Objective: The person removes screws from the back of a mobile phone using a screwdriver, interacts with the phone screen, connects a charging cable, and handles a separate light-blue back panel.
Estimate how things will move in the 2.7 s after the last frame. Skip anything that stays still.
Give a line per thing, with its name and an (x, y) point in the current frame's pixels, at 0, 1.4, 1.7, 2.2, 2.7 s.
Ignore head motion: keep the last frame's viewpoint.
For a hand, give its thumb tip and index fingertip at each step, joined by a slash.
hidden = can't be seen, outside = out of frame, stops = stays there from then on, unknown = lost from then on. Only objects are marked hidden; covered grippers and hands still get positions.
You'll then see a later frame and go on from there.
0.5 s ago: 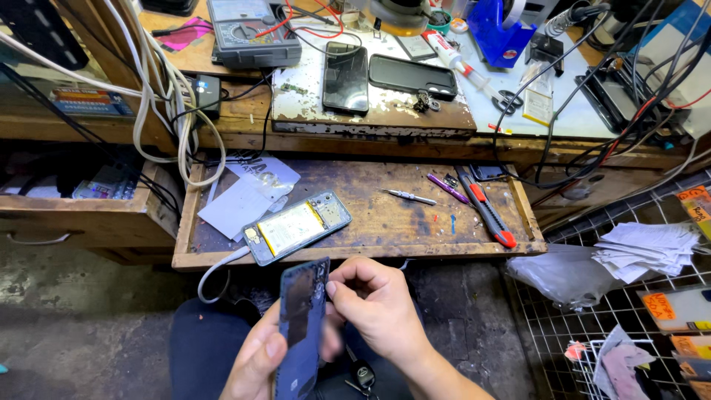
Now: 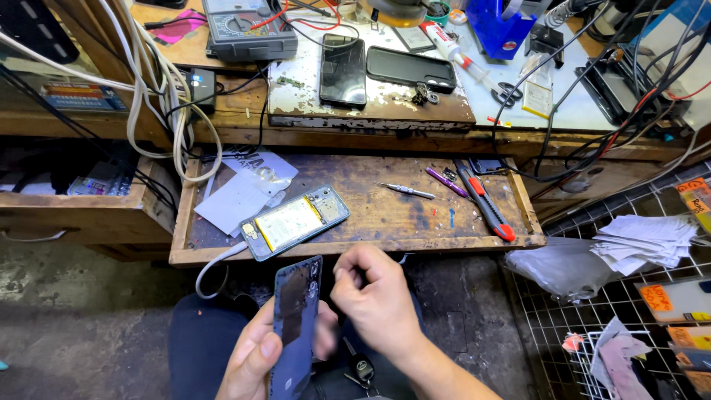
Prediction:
dark blue phone back panel: (294, 328) (296, 299) (314, 298) (273, 294) (285, 322)
left hand: (266, 339)/(315, 299) (295, 307)/(304, 305) (305, 322)/(311, 297) (244, 314)/(271, 295) (285, 342)/(287, 320)
right hand: (337, 271)/(340, 274) (352, 265)/(347, 261) (364, 259)/(363, 254) (449, 89)/(448, 87) (423, 45)/(433, 31)

